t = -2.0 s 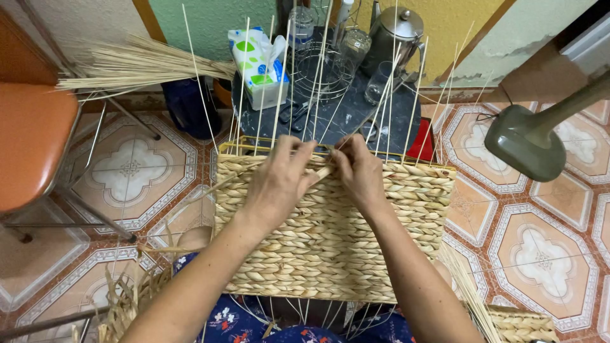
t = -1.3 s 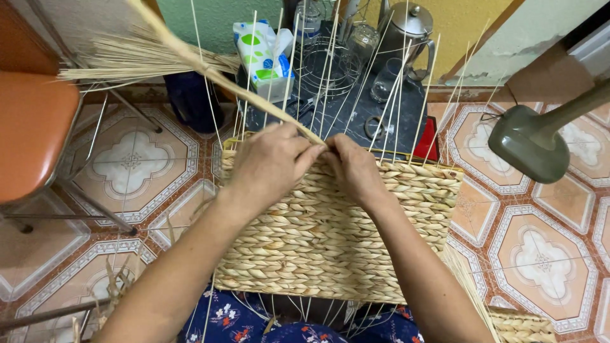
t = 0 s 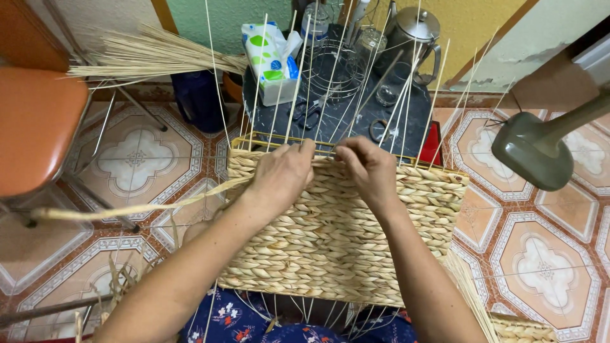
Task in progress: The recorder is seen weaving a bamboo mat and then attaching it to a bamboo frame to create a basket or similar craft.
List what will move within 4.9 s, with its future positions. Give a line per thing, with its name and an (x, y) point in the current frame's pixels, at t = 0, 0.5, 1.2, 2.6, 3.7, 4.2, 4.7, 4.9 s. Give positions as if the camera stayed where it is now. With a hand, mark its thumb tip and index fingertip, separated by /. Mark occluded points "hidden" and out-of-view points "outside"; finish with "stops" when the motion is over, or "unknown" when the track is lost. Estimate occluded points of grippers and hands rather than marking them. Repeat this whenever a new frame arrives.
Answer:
woven straw panel on wire frame: (339, 227) (340, 227) (338, 227) (341, 227) (340, 231) (339, 230) (338, 229) (326, 236)
wide dried straw strand: (181, 202) (206, 181) (187, 253) (241, 214) stops
short thin straw strand: (282, 139) (255, 117) (239, 115) (222, 172) stops
long tan straw strand: hidden hidden hidden hidden (133, 336) (127, 309) (115, 254) (106, 211)
left hand: (307, 167)/(304, 153) (319, 172)/(308, 166) (295, 141)/(311, 151) outside (115, 339)/(101, 342) unknown
right hand: (337, 150)/(337, 144) (318, 154)/(322, 151) (317, 151)/(320, 150) (358, 217)/(356, 209) (355, 219)/(352, 211) (355, 218)/(352, 209) (356, 217)/(353, 209) (354, 199)/(354, 183)

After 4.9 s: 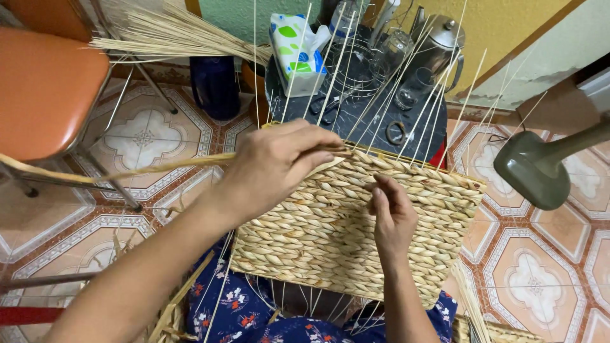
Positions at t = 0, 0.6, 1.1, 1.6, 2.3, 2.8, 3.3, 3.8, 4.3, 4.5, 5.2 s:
wide dried straw strand: (319, 167) (291, 175) (307, 170) (230, 177) (318, 54) (227, 120) (239, 126) (205, 100) (241, 113) (212, 147) (206, 172)
short thin straw strand: (245, 152) (237, 154) (239, 139) (247, 140) (243, 139) (244, 145) (245, 150) (270, 139) (295, 127) (305, 122) (243, 111)
long tan straw strand: (162, 167) (223, 166) (211, 151) (217, 159) (218, 165) (216, 179) (214, 194) (144, 92) (269, 38) (294, 40) (206, 157)
left hand: (331, 155)/(336, 142) (336, 146)/(336, 139) (334, 150)/(327, 144) (314, 153)/(319, 139) (328, 128)/(330, 128) (321, 141)/(319, 129) (303, 156)/(301, 134) (312, 132)/(303, 121) (314, 111)/(315, 115) (314, 106)/(322, 113) (293, 150)/(297, 109)
right hand: (378, 189)/(379, 174) (358, 158)/(358, 153) (343, 157)/(345, 152) (346, 128)/(348, 126) (338, 136)/(343, 131) (331, 138)/(326, 131) (332, 129)/(339, 123) (318, 134)/(320, 125) (328, 129)/(329, 123) (324, 128)/(324, 126) (316, 130)/(318, 127)

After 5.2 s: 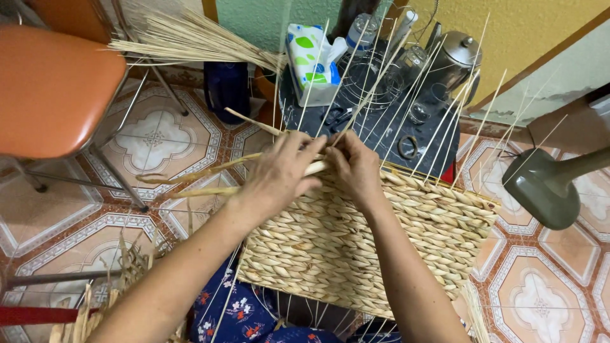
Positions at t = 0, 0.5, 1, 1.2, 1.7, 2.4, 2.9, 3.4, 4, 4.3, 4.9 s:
wide dried straw strand: (224, 191) (209, 137) (274, 55) (332, 68) (291, 79) (302, 158) (194, 118) (219, 132) (289, 154) (211, 181) (186, 98)
short thin straw strand: (257, 123) (248, 125) (239, 128) (237, 144) (227, 152) hidden hidden hidden hidden hidden hidden
long tan straw strand: (219, 169) (277, 161) (199, 188) (185, 210) (202, 174) (224, 125) (170, 59) (288, 51) (285, 143) (230, 131) hidden
left hand: (307, 166)/(314, 126) (292, 147)/(289, 138) (310, 139)/(313, 134) (313, 136)/(308, 138) (313, 149)/(303, 99) (287, 165)/(283, 143) (296, 141)/(286, 129) (300, 115)/(296, 125) (282, 148)/(269, 137) (281, 163)/(281, 139) (282, 134)/(268, 128)
right hand: (330, 147)/(333, 143) (310, 158)/(314, 144) (323, 144)/(324, 138) (326, 138)/(325, 135) (316, 142)/(312, 135) (323, 134)/(328, 129) (304, 139)/(311, 133) (313, 133)/(316, 130) (303, 134)/(307, 129) (307, 131)/(312, 126) (291, 140)/(294, 131)

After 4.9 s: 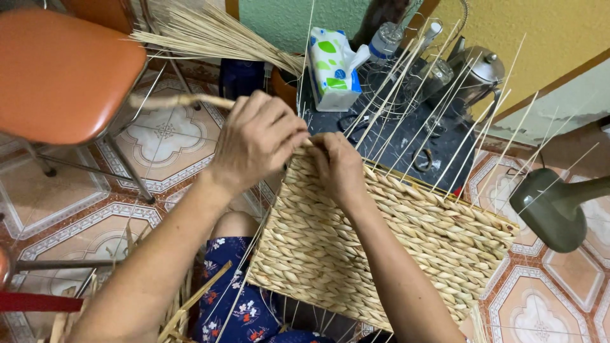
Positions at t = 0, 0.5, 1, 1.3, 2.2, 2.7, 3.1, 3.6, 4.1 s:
wide dried straw strand: (210, 99) (268, 86) (277, 84) (275, 100) (286, 86) (285, 180) (312, 173) (315, 133) (283, 151)
long tan straw strand: hidden hidden (295, 176) (292, 179) (283, 187) stops
left hand: (308, 144)/(293, 137) (306, 166)/(294, 167) (295, 142)/(292, 141) (300, 142)/(290, 137) (301, 150)/(308, 149) (305, 150)/(311, 154) (290, 147)/(299, 151) (293, 162)/(298, 162) (286, 151)/(289, 147)
right hand: (312, 150)/(316, 141) (316, 144)/(322, 137) (317, 145)/(324, 139) (317, 152)/(315, 142) (324, 162)/(315, 147) (306, 154)/(310, 149) (323, 180)/(322, 160) (345, 223)/(342, 214) (348, 224)/(344, 215)

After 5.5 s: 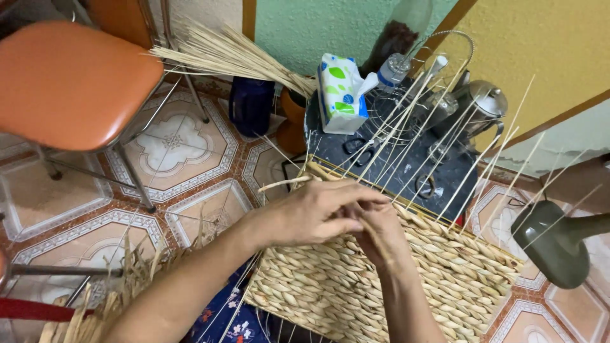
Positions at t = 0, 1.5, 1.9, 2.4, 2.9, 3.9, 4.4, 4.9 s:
wide dried straw strand: (372, 233) (295, 144) (292, 150) (292, 156) (295, 162) hidden hidden hidden
long tan straw strand: (297, 204) (297, 204) (297, 204) (297, 204) (297, 204) (304, 188) (300, 170) (295, 155)
left hand: (359, 215)/(378, 192) (296, 146)/(302, 145) (292, 147)/(298, 147) (293, 149)/(299, 154) (291, 153)/(296, 155) (299, 161)/(293, 160) (301, 180)/(296, 166) (301, 162)/(300, 157)
right hand: (363, 198)/(354, 192) (311, 166)/(316, 158) (311, 170)/(314, 158) (324, 170)/(313, 166) (342, 173)/(335, 174) (336, 177)/(328, 176) (331, 174)/(328, 171) (329, 173)/(326, 170)

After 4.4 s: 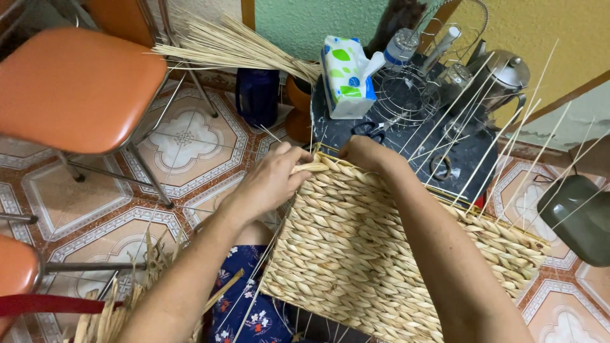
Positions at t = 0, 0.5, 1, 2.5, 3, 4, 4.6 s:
long tan straw strand: (307, 168) (298, 153) hidden (339, 143) (347, 130) (342, 121) (347, 129)
left hand: (310, 176)/(304, 161) (308, 157)/(308, 152) (314, 161)/(320, 166) (333, 156)/(333, 158) (331, 158)/(330, 158) (332, 157)/(332, 158) (328, 160)/(311, 150)
right hand: (341, 166)/(338, 164) (340, 165)/(337, 162) (339, 166)/(333, 159) (348, 145)/(352, 136) (354, 120)/(360, 109) (346, 120)/(343, 119) (337, 149)/(334, 148)

